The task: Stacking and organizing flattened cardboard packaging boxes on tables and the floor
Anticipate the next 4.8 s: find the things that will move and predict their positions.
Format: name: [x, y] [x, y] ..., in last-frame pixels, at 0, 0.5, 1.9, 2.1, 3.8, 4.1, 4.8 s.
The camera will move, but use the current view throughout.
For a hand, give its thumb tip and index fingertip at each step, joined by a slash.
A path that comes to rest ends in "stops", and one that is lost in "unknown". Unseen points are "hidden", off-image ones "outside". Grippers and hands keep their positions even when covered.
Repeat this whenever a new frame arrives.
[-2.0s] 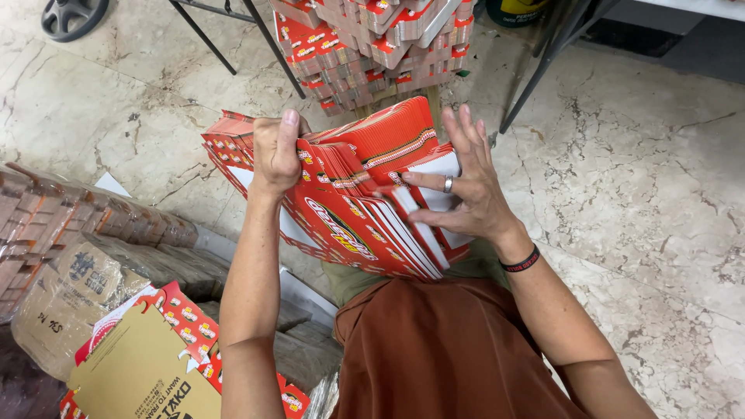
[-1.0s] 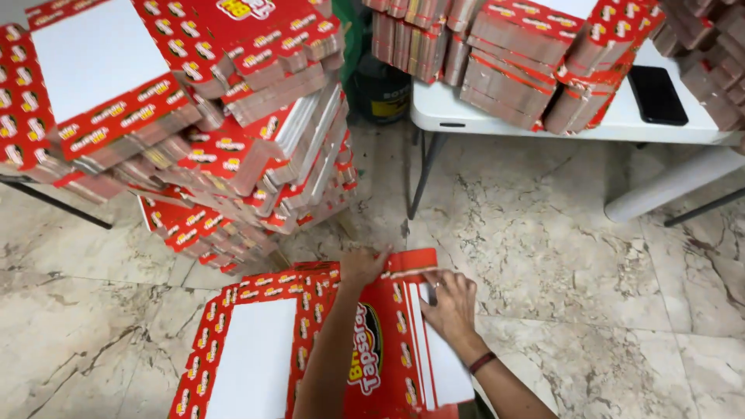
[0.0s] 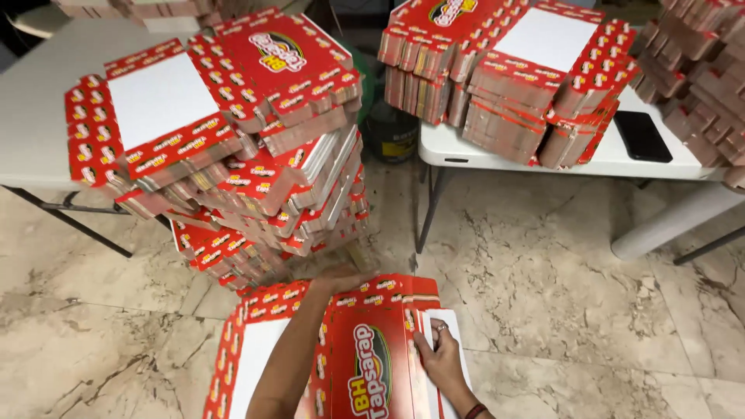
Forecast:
bundle of flat red printed boxes: [332, 355] [341, 336] [364, 377] [364, 377] [344, 325] [337, 381] [363, 362]
second bundle of flat red printed boxes: hidden hidden [389, 164] [448, 252] [510, 22] stops
left hand: [382, 269]/[367, 274] [373, 272]/[365, 254] [280, 209]/[256, 181] [341, 305]/[357, 277] [252, 356]/[267, 353] [240, 393]/[238, 386] [240, 409]/[228, 395]
right hand: [416, 329]/[422, 323] [415, 330]/[417, 322] [542, 362]/[496, 315] [552, 334]/[551, 314] [439, 299]/[439, 300] [436, 307]/[438, 303] [501, 312]/[496, 277]

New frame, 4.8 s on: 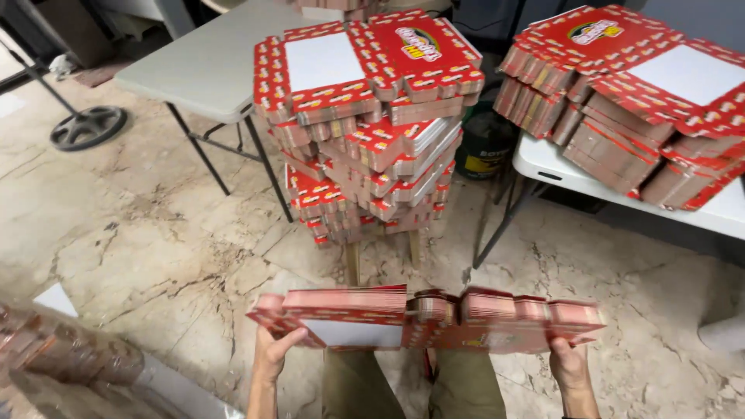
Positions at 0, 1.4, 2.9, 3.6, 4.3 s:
bundle of flat red printed boxes: [425, 320] [411, 305] [371, 52] [360, 49] [365, 53]
left hand: [303, 332]/[296, 318] [284, 329]/[286, 342] [271, 71]/[233, 65] [290, 111]/[273, 129] [287, 118]/[278, 120]
right hand: [557, 339]/[560, 308] [518, 325]/[524, 315] [463, 3]/[491, 32] [469, 91]/[479, 83] [470, 93]/[483, 90]

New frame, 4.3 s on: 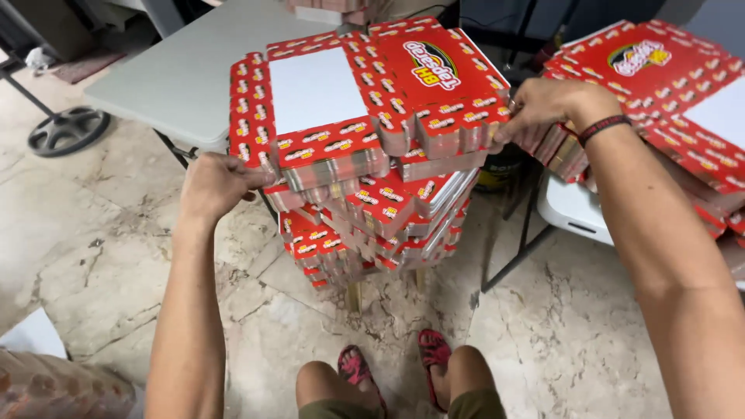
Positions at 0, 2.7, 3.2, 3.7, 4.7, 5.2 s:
bundle of flat red printed boxes: [370, 99] [399, 86] stops
second bundle of flat red printed boxes: [669, 87] [726, 89] [742, 81] outside outside outside
right hand: [498, 140]/[512, 133] outside outside outside outside outside

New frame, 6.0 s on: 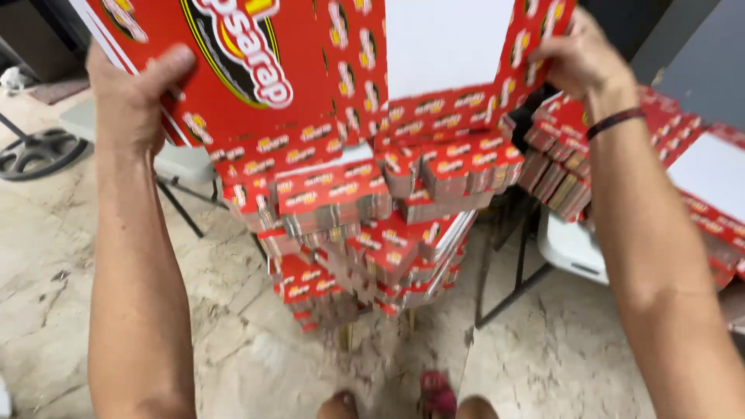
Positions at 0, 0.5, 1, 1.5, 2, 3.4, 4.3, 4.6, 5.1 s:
second bundle of flat red printed boxes: [349, 70] [358, 9] [350, 4] [405, 222] outside outside outside outside outside
left hand: [190, 55]/[160, 19] [210, 34]/[178, 28] [211, 41]/[172, 28] [47, 318]/outside outside outside outside outside outside
right hand: [526, 52]/[523, 19] outside outside outside outside [417, 339]/[439, 349] outside outside outside

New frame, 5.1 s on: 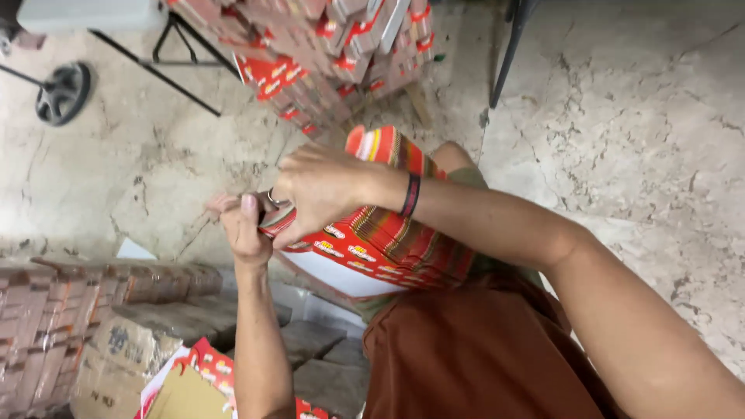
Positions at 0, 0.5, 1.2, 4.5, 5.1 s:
second bundle of flat red printed boxes: [355, 227] [340, 248] [346, 257] [338, 240] [322, 249]
left hand: [245, 190]/[278, 220] [238, 198]/[258, 229] [238, 204]/[262, 233] [238, 202]/[279, 201] [235, 207]/[272, 206]
right hand: [276, 243]/[299, 209] [285, 250]/[285, 192] [422, 243]/[435, 238] unknown

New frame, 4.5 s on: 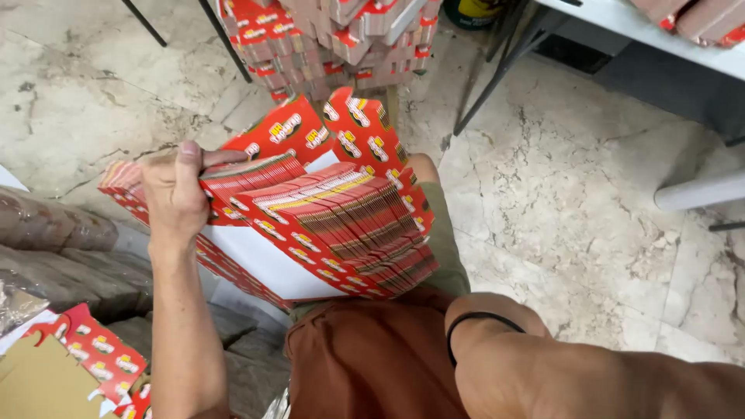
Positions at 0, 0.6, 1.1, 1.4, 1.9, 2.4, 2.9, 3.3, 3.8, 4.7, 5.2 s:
second bundle of flat red printed boxes: [291, 215] [271, 221] [269, 219] [271, 222] [259, 233] [264, 226] [268, 228] [266, 233] [262, 238] [268, 235] [272, 232]
left hand: [184, 139]/[232, 155] [176, 145]/[223, 157] [181, 148]/[224, 158] [169, 147]/[217, 160] [164, 158]/[208, 166] [162, 158]/[209, 169] [159, 158]/[207, 169] [153, 158]/[205, 165] [155, 154]/[202, 181] [154, 154]/[196, 193] [155, 155]/[193, 192]

